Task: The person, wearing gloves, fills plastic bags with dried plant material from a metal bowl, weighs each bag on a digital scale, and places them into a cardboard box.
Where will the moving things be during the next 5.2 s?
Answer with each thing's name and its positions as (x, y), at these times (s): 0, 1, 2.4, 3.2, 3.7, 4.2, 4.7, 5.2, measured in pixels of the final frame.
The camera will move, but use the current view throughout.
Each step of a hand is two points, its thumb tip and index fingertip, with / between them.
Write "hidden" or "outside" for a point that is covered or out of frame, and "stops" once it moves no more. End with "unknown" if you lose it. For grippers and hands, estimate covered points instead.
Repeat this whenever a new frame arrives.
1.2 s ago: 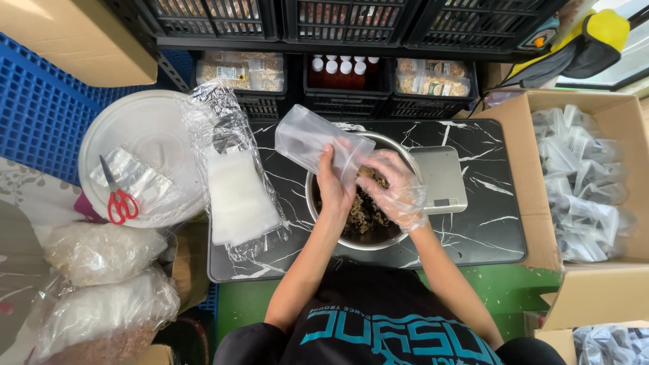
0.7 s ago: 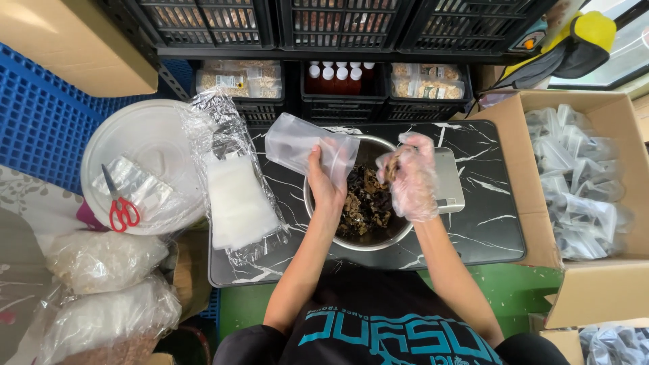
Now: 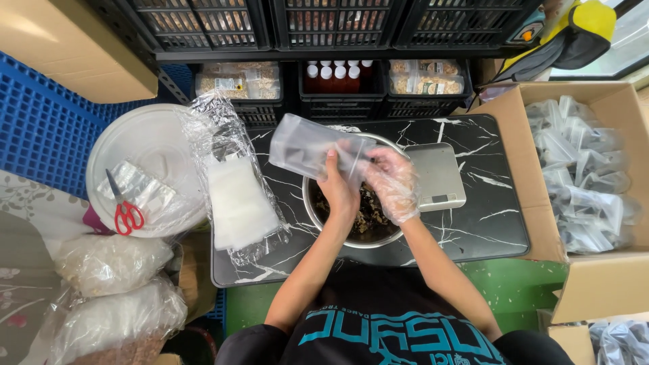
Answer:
translucent plastic pouch: (317, 150) (328, 145) (352, 148) (334, 147) (346, 158) (357, 191) (340, 181) (328, 200)
handful of dried plant material: (369, 164) (335, 151) (341, 138) hidden hidden hidden (332, 221) (312, 220)
left hand: (333, 144)/(331, 148) (359, 148)/(350, 139) (359, 150)/(358, 144) (365, 180)/(370, 118) (368, 186)/(361, 131) (382, 222)/(376, 163) (320, 147)/(364, 145) (358, 162)/(365, 143)
right hand: (358, 164)/(367, 152) (350, 156)/(336, 123) (388, 149)/(364, 140) (374, 149)/(364, 133) (373, 149)/(368, 142) (372, 185)/(374, 166) (378, 163)/(375, 145) (334, 184)/(339, 185)

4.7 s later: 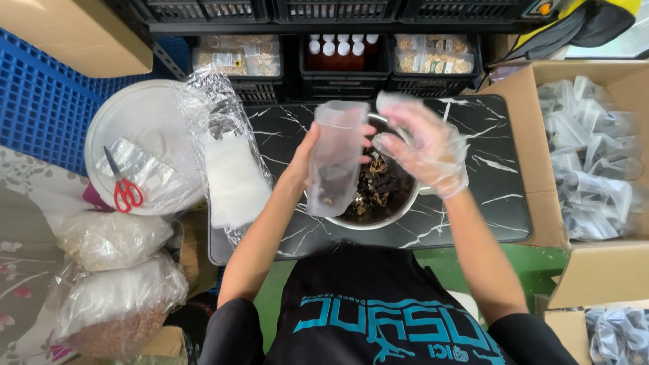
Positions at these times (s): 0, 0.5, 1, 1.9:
translucent plastic pouch: (336, 157) (323, 177) (293, 143) (299, 154)
handful of dried plant material: (327, 198) (307, 197) (283, 182) (291, 191)
left hand: (315, 120)/(362, 119) (355, 137)/(365, 119) (277, 128)/(316, 98) (279, 139)/(317, 113)
right hand: (376, 138)/(374, 119) (329, 159)/(334, 160) (345, 182)/(362, 181) (367, 189)/(352, 163)

